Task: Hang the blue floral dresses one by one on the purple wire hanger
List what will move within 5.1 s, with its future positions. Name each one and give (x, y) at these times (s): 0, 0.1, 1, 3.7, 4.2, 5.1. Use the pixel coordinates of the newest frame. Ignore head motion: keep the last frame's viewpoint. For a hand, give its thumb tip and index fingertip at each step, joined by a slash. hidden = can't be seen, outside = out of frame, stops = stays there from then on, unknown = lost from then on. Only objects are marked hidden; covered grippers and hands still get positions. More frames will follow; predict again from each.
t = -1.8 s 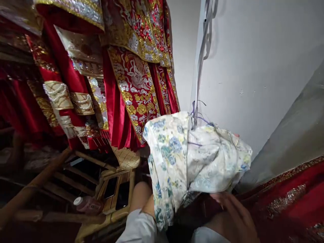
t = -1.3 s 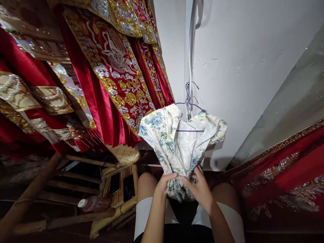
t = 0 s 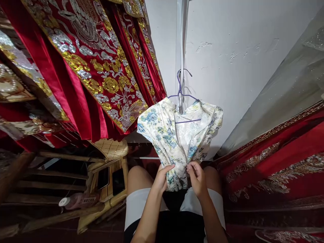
blue floral dress: (178, 143) (178, 143) (182, 140) (196, 182) (173, 165) (187, 148)
purple wire hanger: (181, 107) (181, 107) (181, 107) (181, 107) (181, 107) (188, 110)
left hand: (174, 163)/(171, 155) (166, 159)/(160, 152) (184, 164)/(185, 164) (174, 179)/(165, 176) (155, 168)/(141, 173) (143, 126)/(149, 125)
right hand: (189, 165)/(187, 169) (191, 164)/(189, 169) (188, 100)/(186, 104) (206, 161)/(202, 166) (190, 124)/(185, 116) (212, 126)/(208, 125)

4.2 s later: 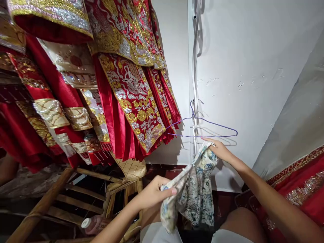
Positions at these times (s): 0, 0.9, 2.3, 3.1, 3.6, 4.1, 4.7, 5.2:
blue floral dress: (195, 189) (207, 171) hidden (203, 153) (169, 191) (198, 161) (199, 164) (196, 163)
purple wire hanger: (198, 127) (205, 131) hidden (177, 117) (162, 168) (210, 119) (200, 125) (200, 125)
left hand: (178, 190)/(164, 195) (163, 146)/(168, 146) unknown
right hand: (208, 145)/(202, 137) (232, 147)/(227, 146) unknown

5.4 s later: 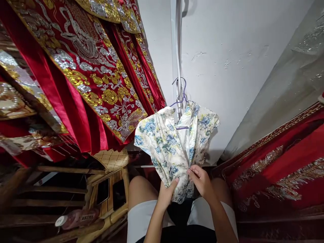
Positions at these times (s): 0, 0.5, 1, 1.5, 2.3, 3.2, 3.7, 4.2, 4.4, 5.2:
blue floral dress: (178, 150) (180, 148) (176, 146) (179, 142) (180, 147) (181, 143) (180, 150) (186, 150) (187, 152) (193, 166)
left hand: (177, 177)/(175, 170) (177, 189)/(178, 178) (178, 152)/(175, 146) (179, 145)/(178, 148) (188, 157)/(184, 168) (187, 180)/(187, 174) (192, 185)/(189, 191) (191, 168)/(193, 166) (189, 119)/(191, 119) (163, 162)/(162, 162)
right hand: (188, 169)/(190, 175) (178, 184)/(182, 190) (181, 173)/(184, 180) (185, 175)/(188, 183) (184, 173)/(188, 180) (186, 174)/(184, 180) (193, 146)/(195, 154) (193, 116)/(194, 123) (192, 119)/(194, 125) (209, 167)/(212, 177)

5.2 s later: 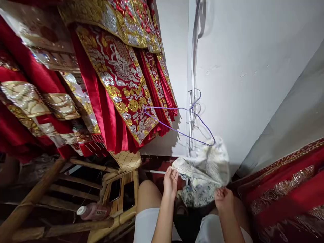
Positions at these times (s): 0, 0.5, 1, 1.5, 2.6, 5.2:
blue floral dress: (202, 175) (206, 190) (197, 191) (193, 178) (190, 163) hidden
purple wire hanger: (185, 122) (185, 122) (185, 122) (185, 122) (206, 123) hidden
left hand: (172, 167)/(172, 166) (206, 179)/(208, 184) (205, 212)/(209, 197) (171, 174)/(166, 179) (168, 112)/(171, 117) unknown
right hand: (220, 179)/(223, 190) (205, 177)/(199, 177) (197, 179)/(194, 174) (205, 147)/(203, 147) (215, 142)/(214, 144) (246, 190)/(209, 188)

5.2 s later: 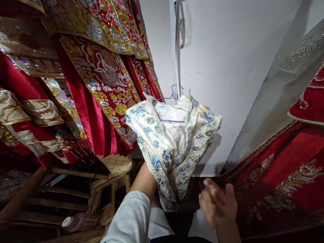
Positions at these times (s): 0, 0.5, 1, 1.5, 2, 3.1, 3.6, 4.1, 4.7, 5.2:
blue floral dress: hidden (175, 156) (175, 156) (177, 151) (181, 150) (175, 142) (177, 174) (177, 171) (176, 168) (184, 176)
right hand: (225, 180)/(195, 182) (182, 176)/(185, 187) (181, 178)/(186, 186) (179, 178)/(180, 189) (187, 138)/(187, 145) (184, 150)/(188, 157) (183, 186)/(186, 195) unknown

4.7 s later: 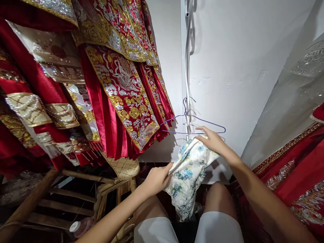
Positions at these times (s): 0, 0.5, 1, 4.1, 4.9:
blue floral dress: (187, 174) (196, 182) (190, 176) (189, 164) (184, 159)
purple wire hanger: (189, 124) (189, 124) (189, 124) (201, 123) (191, 124)
left hand: (175, 178)/(177, 172) (175, 176)/(166, 181) (157, 151)/(160, 150) (163, 150)/(173, 148) (185, 189)/(182, 176)
right hand: (196, 139)/(192, 133) (209, 144)/(207, 146) (212, 149)/(210, 144) (218, 140)/(216, 128) (191, 178)/(193, 184)

